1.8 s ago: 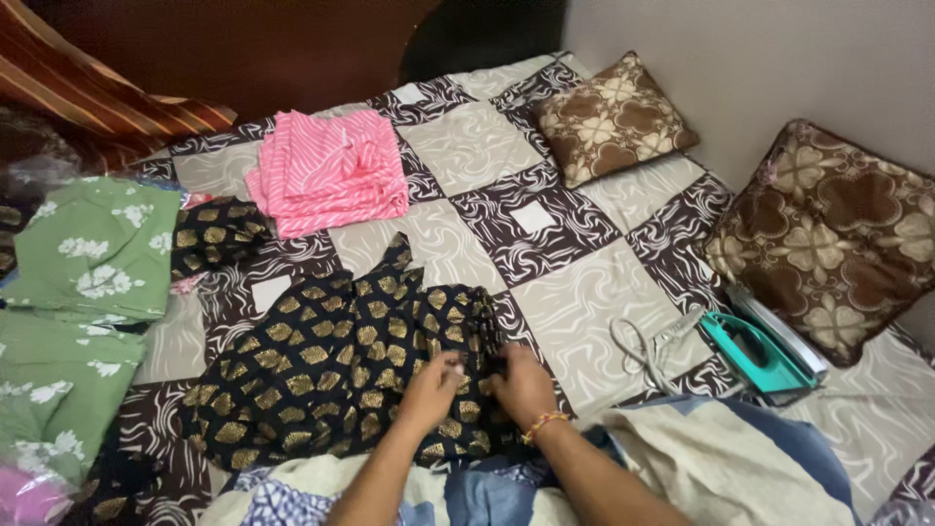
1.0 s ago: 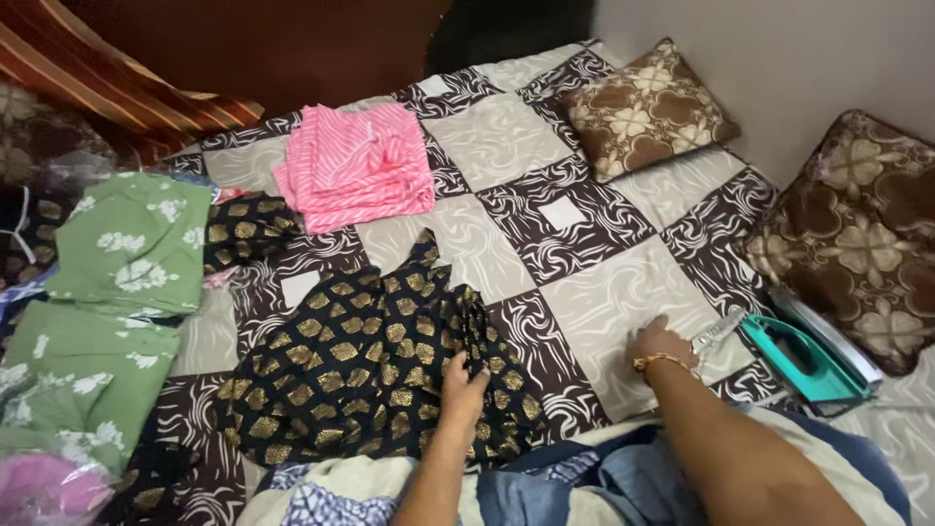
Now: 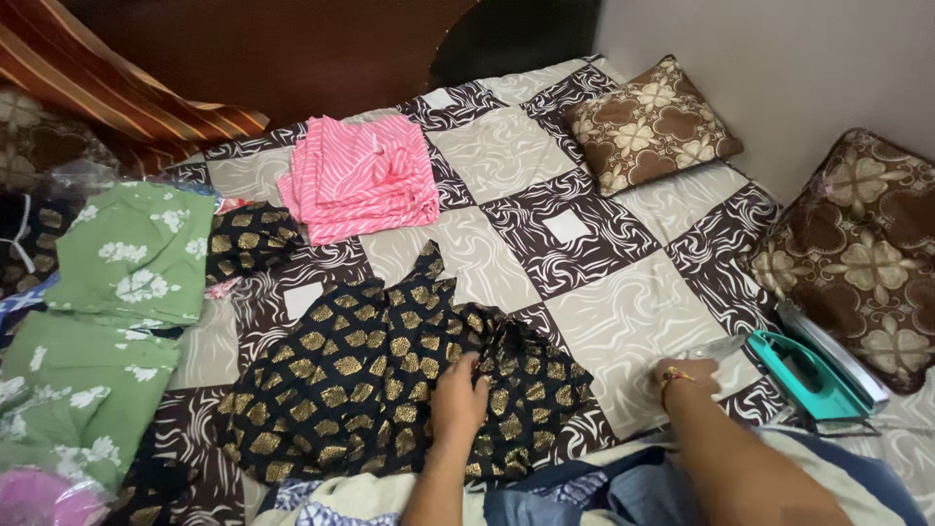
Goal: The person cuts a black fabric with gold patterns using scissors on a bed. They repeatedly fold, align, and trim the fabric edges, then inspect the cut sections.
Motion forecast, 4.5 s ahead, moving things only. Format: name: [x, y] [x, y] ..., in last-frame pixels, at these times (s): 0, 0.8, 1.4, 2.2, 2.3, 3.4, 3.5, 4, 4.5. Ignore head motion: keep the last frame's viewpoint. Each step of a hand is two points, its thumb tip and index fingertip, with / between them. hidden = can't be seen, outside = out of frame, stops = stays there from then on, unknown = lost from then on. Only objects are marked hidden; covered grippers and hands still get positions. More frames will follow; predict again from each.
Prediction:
black fabric with gold leaf pattern: [402, 377] [390, 377] [396, 373] [390, 382] [386, 381] hidden hidden hidden [548, 308]
large metal scissors: [707, 355] [621, 328] stops
grey iron power cord: [653, 383] outside stops
left hand: [486, 375]/[475, 348] [469, 366]/[474, 368] [515, 373]/[492, 341] [471, 385]/[478, 373] [471, 364]/[461, 351] [926, 423]/[914, 382] outside outside [661, 385]/[667, 356]
right hand: [669, 363]/[707, 371] [528, 387]/[535, 358] [514, 406]/[517, 362] [527, 361]/[523, 347] [530, 384]/[519, 373] outside outside outside [690, 349]/[695, 313]

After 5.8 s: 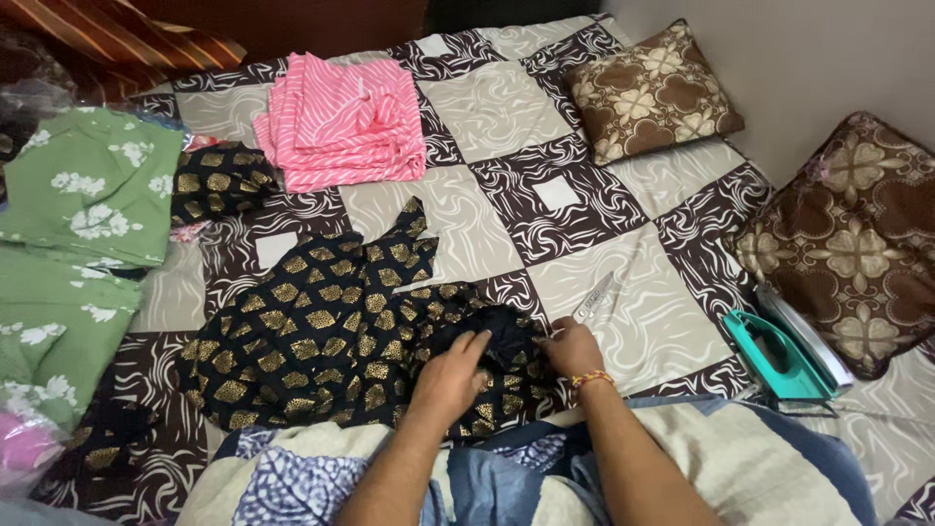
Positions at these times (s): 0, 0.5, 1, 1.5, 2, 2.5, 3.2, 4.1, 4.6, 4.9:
black fabric with gold leaf pattern: [365, 339] [367, 338] [367, 341] [350, 351] [351, 377] [341, 370] [347, 361] [331, 360] [337, 363] [330, 356]
large metal scissors: [590, 302] [590, 302] [590, 302] [590, 302] [590, 302] [590, 302] [601, 322] [570, 345] [552, 382] [490, 442]
left hand: [485, 376]/[485, 328] [466, 358]/[462, 349] [467, 368]/[457, 360] [506, 360]/[500, 321] [517, 377]/[513, 366] [475, 363]/[487, 366] [460, 371]/[472, 377] [442, 346]/[449, 356] [460, 346]/[465, 355] [465, 345]/[473, 353]
right hand: [540, 341]/[556, 331] [562, 333]/[582, 323] [537, 323]/[541, 321] [524, 320]/[526, 331] [511, 353]/[515, 367] [564, 336]/[569, 329] [586, 348]/[598, 343] [558, 354]/[557, 359] [563, 429]/[554, 391] [543, 476]/[511, 468]

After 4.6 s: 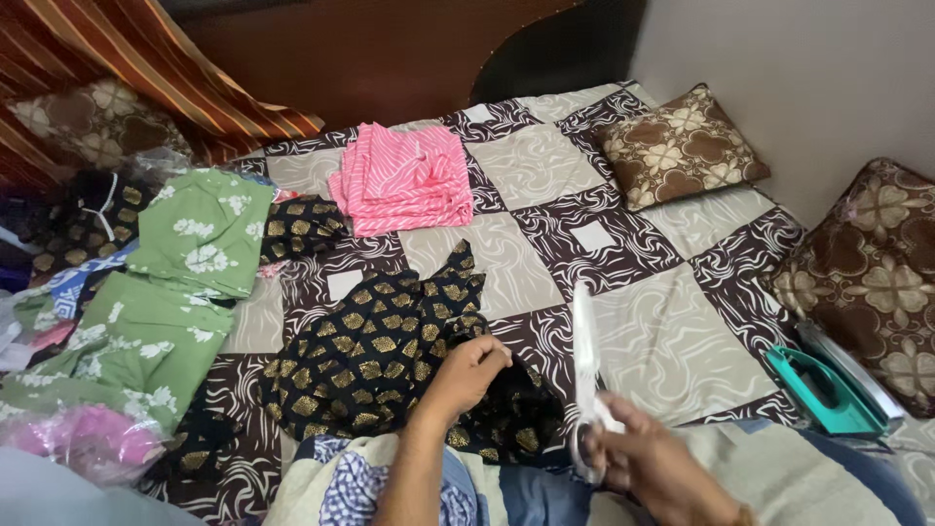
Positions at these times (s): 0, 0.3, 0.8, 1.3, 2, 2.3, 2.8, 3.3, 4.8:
black fabric with gold leaf pattern: [397, 365] [391, 361] [396, 364] [394, 362] [399, 358] [401, 357] [399, 362] [399, 363] [416, 351]
large metal scissors: [587, 383] [533, 437] [546, 432] [537, 387] [529, 367] [536, 357] [553, 365] [551, 361] [605, 355]
left hand: [503, 353]/[507, 362] [507, 354]/[515, 363] [504, 345]/[509, 354] [489, 331]/[492, 340] [497, 339]/[498, 347] [486, 332]/[490, 338] [481, 323]/[486, 326] [484, 323]/[482, 324] [601, 264]/[604, 201]
right hand: [600, 434]/[590, 403] [583, 480]/[552, 475] [571, 459]/[544, 486] [556, 401]/[537, 438] [544, 380]/[528, 407] [553, 389]/[538, 406] [595, 422]/[597, 371] [604, 405]/[589, 358] [619, 391]/[631, 373]

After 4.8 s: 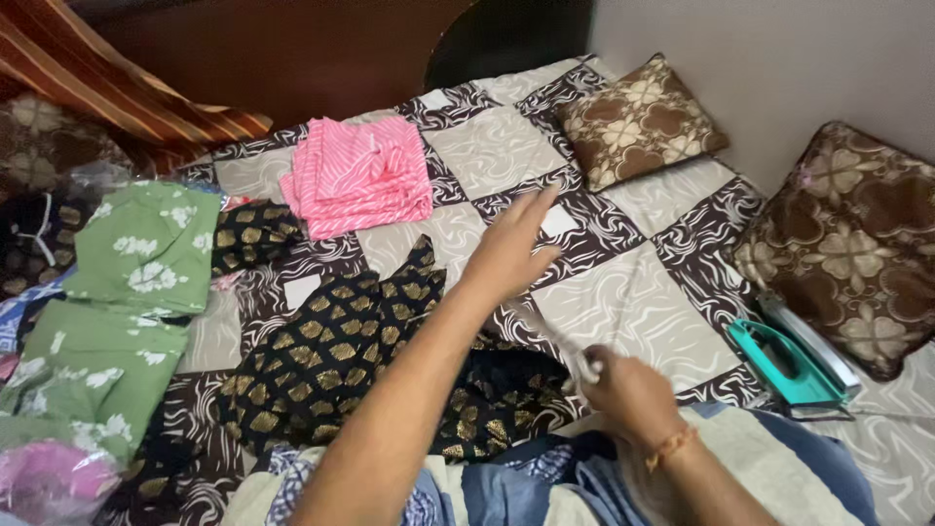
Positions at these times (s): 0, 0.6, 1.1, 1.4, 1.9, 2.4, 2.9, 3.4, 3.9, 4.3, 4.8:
black fabric with gold leaf pattern: [365, 358] [369, 352] [398, 346] [425, 345] [432, 347] [415, 355] [399, 342] [398, 345] [401, 347] [396, 350] [395, 356]
large metal scissors: [562, 345] [582, 337] stops
left hand: [550, 254]/[550, 190] [428, 362]/[416, 351] [368, 307]/[398, 312] [362, 338]/[382, 298] [369, 342]/[389, 300] [411, 336]/[395, 318] [491, 426]/[478, 426] [500, 392]/[485, 403] [475, 383]/[466, 394] [481, 386]/[479, 379] [467, 370]/[466, 370]
right hand: [578, 380]/[590, 361] [529, 390]/[520, 364] [558, 306]/[553, 309] [580, 315]/[560, 279] [582, 301]/[563, 272] [534, 333]/[539, 311] [498, 395]/[492, 384] [492, 383]/[486, 376] [495, 389]/[492, 383] [497, 392]/[493, 385] [499, 391]/[502, 386]

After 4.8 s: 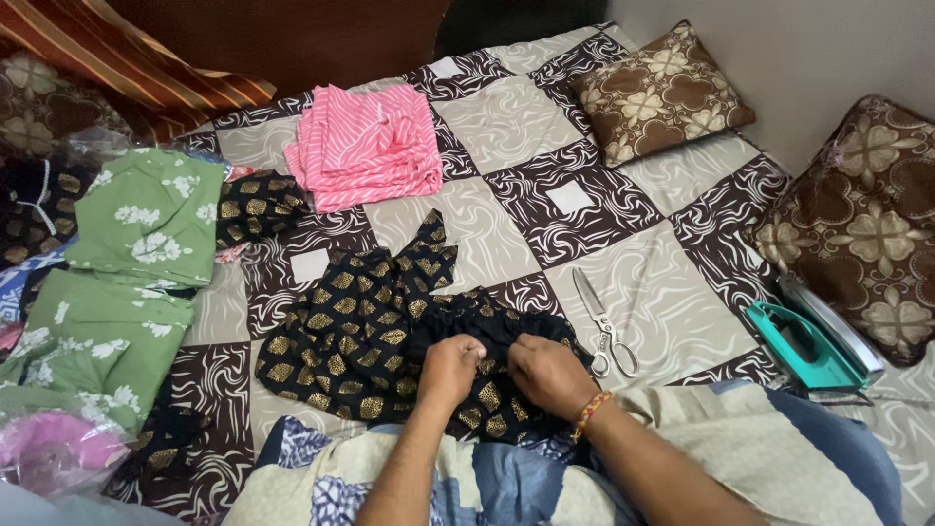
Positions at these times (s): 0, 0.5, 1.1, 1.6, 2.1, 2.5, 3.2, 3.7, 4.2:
black fabric with gold leaf pattern: [412, 336] [413, 334] [413, 334] [452, 350] [498, 343] [493, 342] [482, 349] [455, 333] [480, 331]
left hand: [481, 350]/[480, 350] [489, 389]/[489, 363] [481, 353]/[480, 350] [418, 300]/[422, 272] [411, 234]/[436, 247] [403, 242]/[417, 247] [393, 247]/[399, 252] [391, 290]/[373, 295] [383, 312]/[370, 305]
right hand: [515, 372]/[518, 368] [511, 379]/[516, 366] [513, 386]/[509, 369] [578, 304]/[565, 299] [634, 242]/[624, 232] [617, 259]/[604, 249] [603, 274]/[583, 256] [614, 287]/[614, 249] [600, 273]/[625, 236]

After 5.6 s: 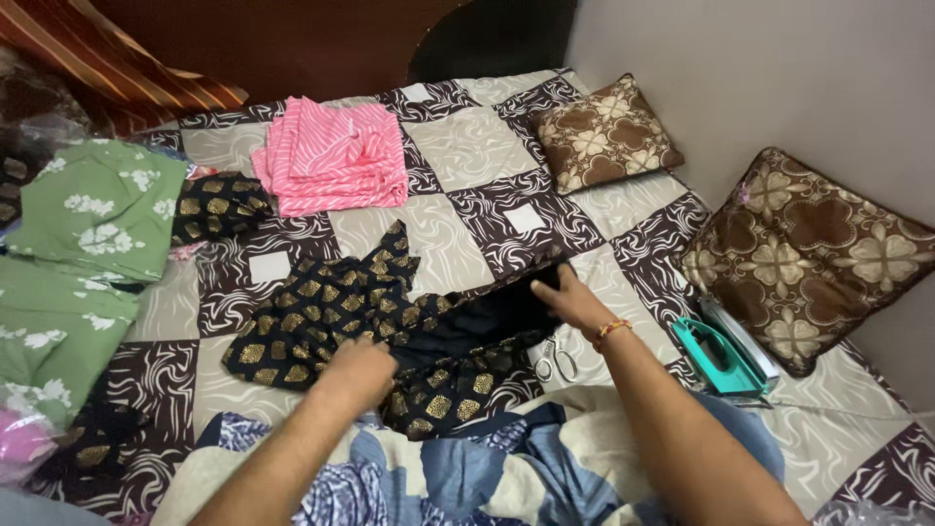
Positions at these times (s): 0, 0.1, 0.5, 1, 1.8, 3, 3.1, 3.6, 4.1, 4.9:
black fabric with gold leaf pattern: [402, 333] [404, 335] [399, 322] [401, 317] [438, 231] [443, 343] [443, 345] [440, 350] [438, 359] [426, 324]
left hand: [380, 383]/[381, 376] [385, 381]/[383, 374] [423, 364]/[422, 341] [499, 350]/[493, 331] [254, 108]/[238, 94] [401, 286]/[408, 261] [397, 292]/[403, 266] [406, 315]/[415, 277] [422, 330]/[428, 277] [417, 336]/[435, 291]
right hand: [533, 284]/[541, 275] [531, 298]/[539, 289] [526, 302]/[525, 288] [540, 325]/[531, 311] [641, 67]/[652, 48] [425, 300]/[420, 259] [435, 293]/[420, 260] [467, 273]/[463, 267] [458, 275]/[455, 271] [450, 323]/[452, 318]

